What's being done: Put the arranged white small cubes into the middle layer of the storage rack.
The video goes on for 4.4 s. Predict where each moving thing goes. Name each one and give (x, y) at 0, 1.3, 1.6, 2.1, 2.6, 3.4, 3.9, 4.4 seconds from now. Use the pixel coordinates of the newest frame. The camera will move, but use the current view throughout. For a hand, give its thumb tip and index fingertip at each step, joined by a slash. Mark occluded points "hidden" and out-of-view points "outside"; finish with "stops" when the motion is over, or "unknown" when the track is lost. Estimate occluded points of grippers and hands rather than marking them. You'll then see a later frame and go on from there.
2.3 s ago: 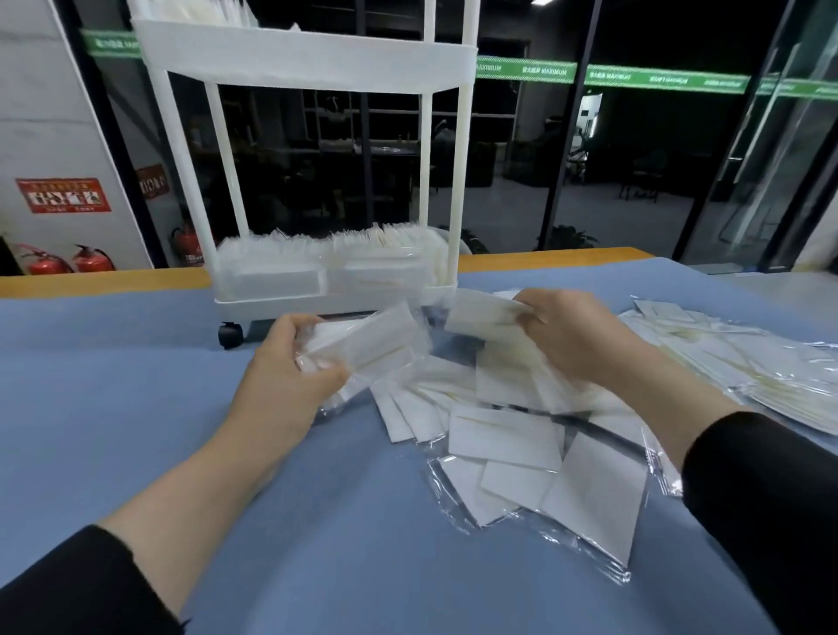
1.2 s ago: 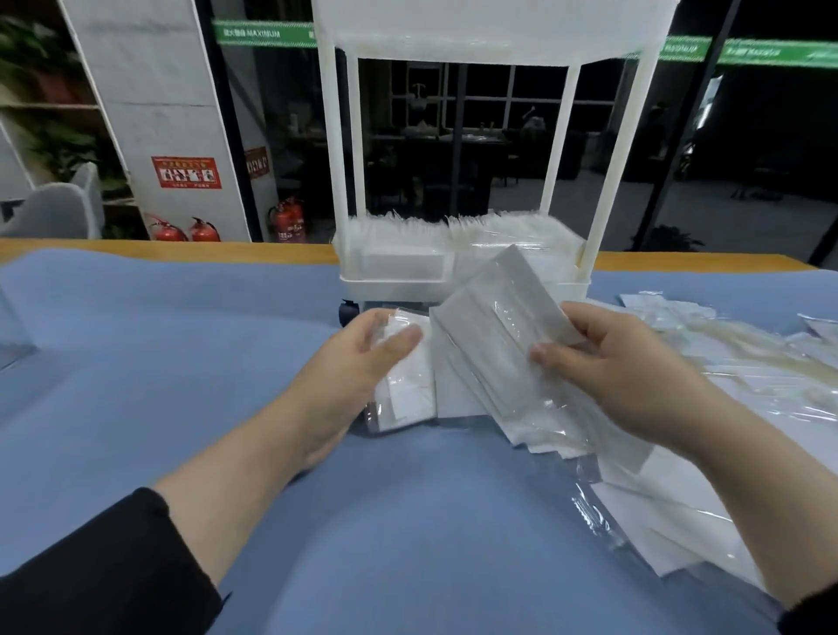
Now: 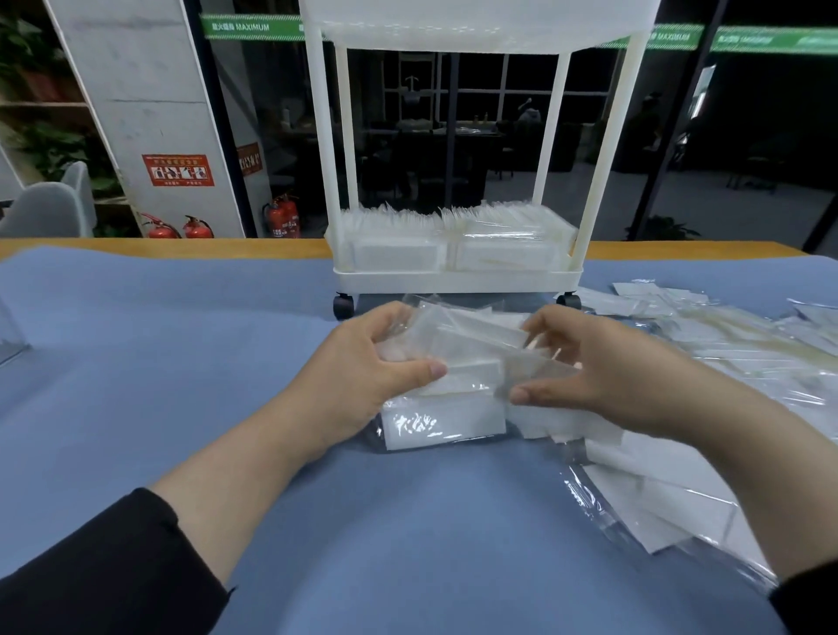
stack of white plastic-wrapped packets: (458, 373) (422, 345) (417, 377) (413, 368) (416, 370) (443, 390) (439, 383) (446, 362)
left hand: (445, 368)/(441, 329) (413, 302)/(398, 287) (403, 292)/(366, 354) (357, 288)/(377, 306) (388, 272)/(407, 320) (423, 314)/(435, 342) (425, 310)/(429, 341) (422, 382)/(416, 343)
right hand: (505, 397)/(521, 356) (450, 364)/(455, 299) (428, 402)/(432, 326) (436, 398)/(439, 308) (433, 393)/(428, 319) (452, 402)/(441, 360) (466, 394)/(453, 359) (475, 377)/(466, 337)

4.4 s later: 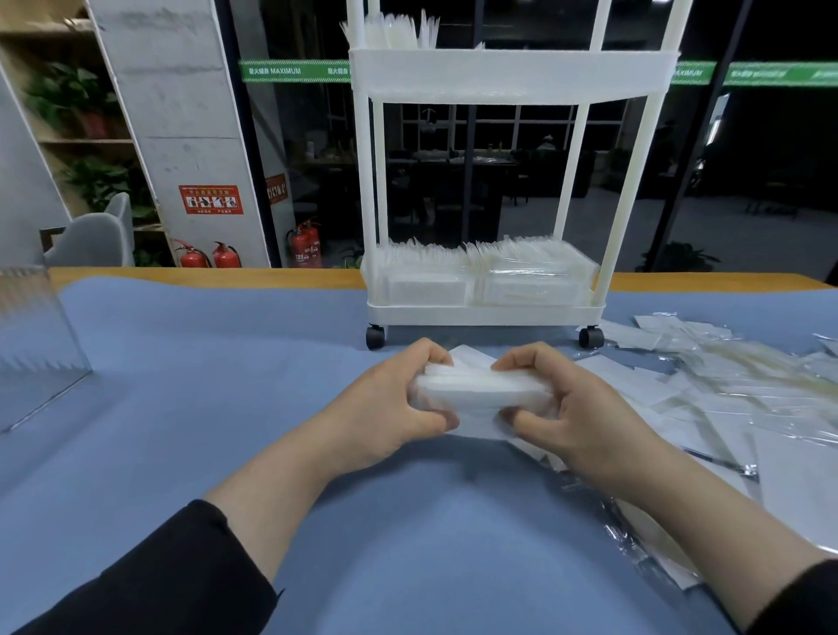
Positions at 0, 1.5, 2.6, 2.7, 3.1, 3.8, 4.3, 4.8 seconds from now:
stack of white plastic-wrapped packets: (479, 397) outside (566, 42) (564, 42) (565, 39) (556, 36) (556, 40) (553, 47)
left hand: (456, 415)/(451, 378) outside (515, 89)/(506, 106) (519, 85)/(510, 103) (519, 85)/(487, 97) (495, 62)/(499, 79) (480, 99)/(512, 97) (478, 98)/(482, 83)
right hand: (506, 411)/(499, 373) outside (585, 44)/(589, 38) (587, 45)/(590, 41) (578, 46)/(591, 37) (578, 35)/(591, 34) (576, 43)/(588, 38) (572, 49)/(584, 44)

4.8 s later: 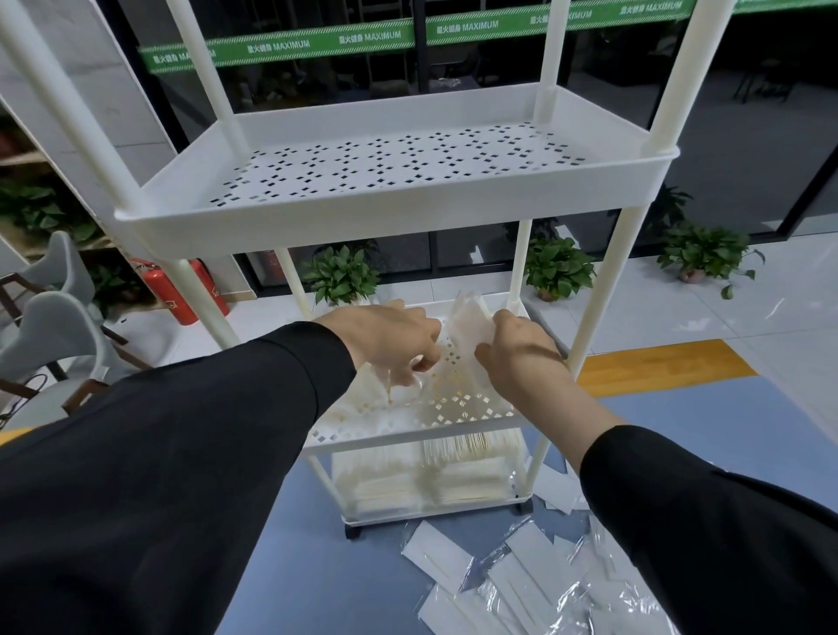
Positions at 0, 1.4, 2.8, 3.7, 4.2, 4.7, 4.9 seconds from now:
stack of white plastic-wrapped packets: (470, 338) (400, 349) (399, 355) hidden hidden hidden hidden
stack of white plastic-wrapped packets: hidden hidden hidden outside outside outside (828, 599)
left hand: (408, 381)/(409, 370) (389, 303)/(378, 293) (400, 372)/(390, 344) outside outside/(740, 617) (822, 606)/(771, 581) (812, 605)/(773, 592)
right hand: (487, 341)/(498, 339) (396, 348)/(416, 329) (430, 356)/(426, 330) outside outside outside outside

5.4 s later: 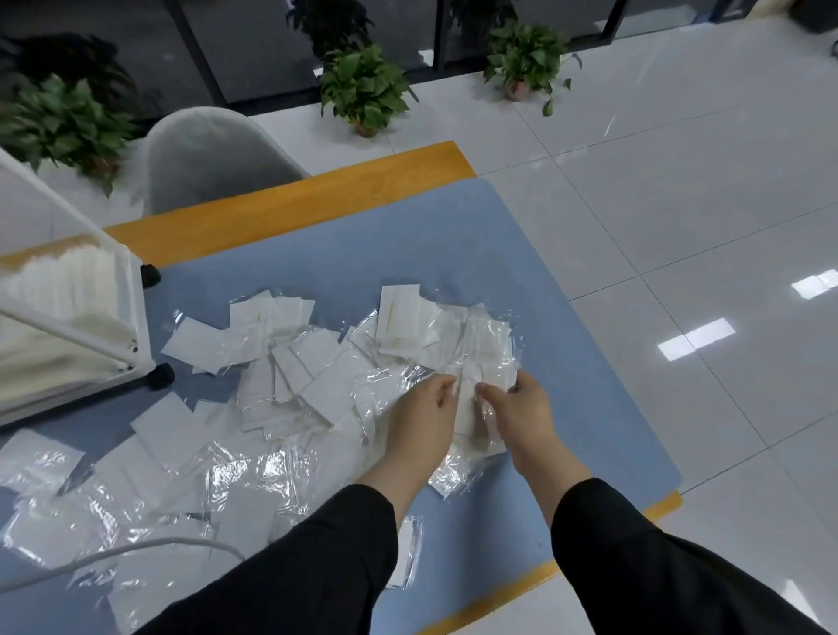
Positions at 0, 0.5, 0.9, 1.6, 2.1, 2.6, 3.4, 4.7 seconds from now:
stack of white plastic-wrapped packets: (474, 367) (491, 366) (507, 362) (495, 359) (515, 359) (514, 358) (522, 366) (439, 336)
left hand: (448, 390)/(454, 377) (469, 352)/(439, 333) (461, 362)/(468, 359) (440, 293)/(466, 307) (493, 316)/(498, 317) (495, 312)/(486, 303) (465, 325)/(471, 335) (453, 334)/(459, 326)
right hand: (480, 388)/(485, 384) (510, 386)/(510, 376) (534, 387)/(530, 373) (527, 377)/(524, 359) (514, 377)/(539, 343) (519, 356)/(545, 333) (530, 374)/(544, 385) (527, 342)/(542, 321)

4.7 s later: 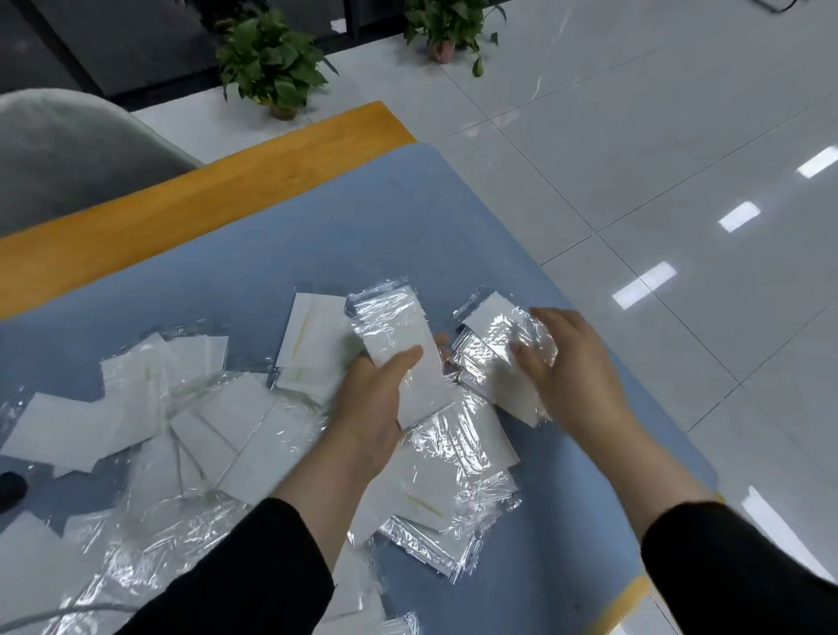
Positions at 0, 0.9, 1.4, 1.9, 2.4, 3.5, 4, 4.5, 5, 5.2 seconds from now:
stack of white plastic-wrapped packets: (403, 354) (397, 353) (400, 356) (458, 350) (410, 367) (409, 367) (396, 371) (400, 375) (400, 378) (395, 371)
left hand: (420, 351)/(426, 337) (410, 363)/(425, 345) (413, 363)/(435, 349) (486, 342)/(483, 340) (428, 353)/(425, 344) (412, 343)/(411, 334) (407, 349)/(404, 337) (409, 357)/(408, 345) (407, 356)/(404, 349) (401, 348)/(402, 339)
right hand: (516, 344)/(529, 313) (525, 344)/(522, 337) (575, 336)/(581, 362) (498, 351)/(490, 369) (468, 412)/(507, 382) (497, 364)/(480, 313) (454, 393)/(492, 337) (457, 400)/(498, 377) (487, 392)/(510, 402) (536, 352)/(527, 346)

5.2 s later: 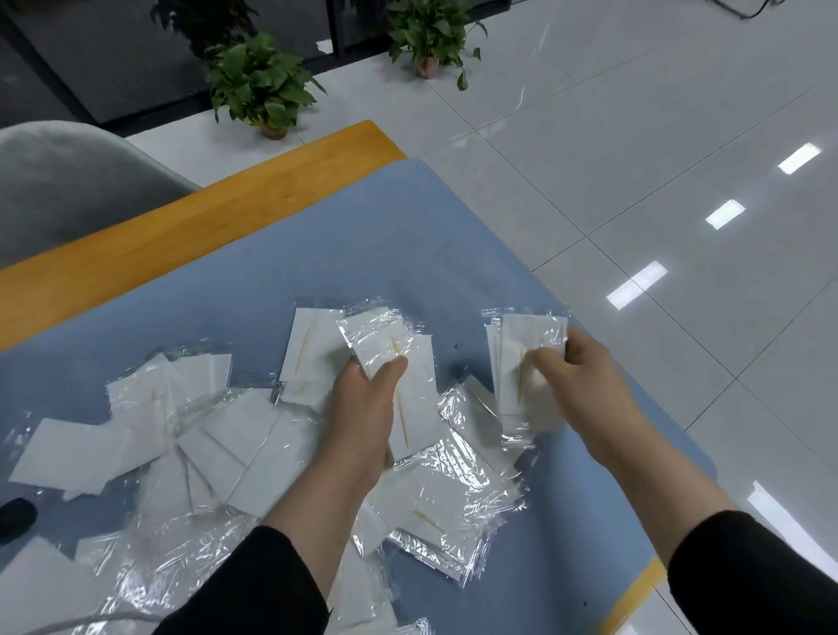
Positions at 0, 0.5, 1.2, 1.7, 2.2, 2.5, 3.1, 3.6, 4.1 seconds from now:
stack of white plastic-wrapped packets: (397, 380) (430, 390) (422, 384) (511, 399) (538, 372) (557, 379) (566, 357) (494, 207) hidden
left hand: (402, 357)/(401, 348) (432, 365)/(430, 354) (432, 375)/(425, 354) (516, 373)/(512, 366) (472, 307)/(482, 299) (514, 327)/(521, 335) (519, 295)/(534, 306) (479, 199)/(414, 153) unknown
right hand: (531, 355)/(523, 349) (523, 362)/(523, 346) (536, 406)/(558, 417) (529, 400)/(562, 354) (570, 394)/(558, 367) (551, 396)/(586, 345) (583, 373)/(594, 349) (527, 243)/(552, 178) unknown

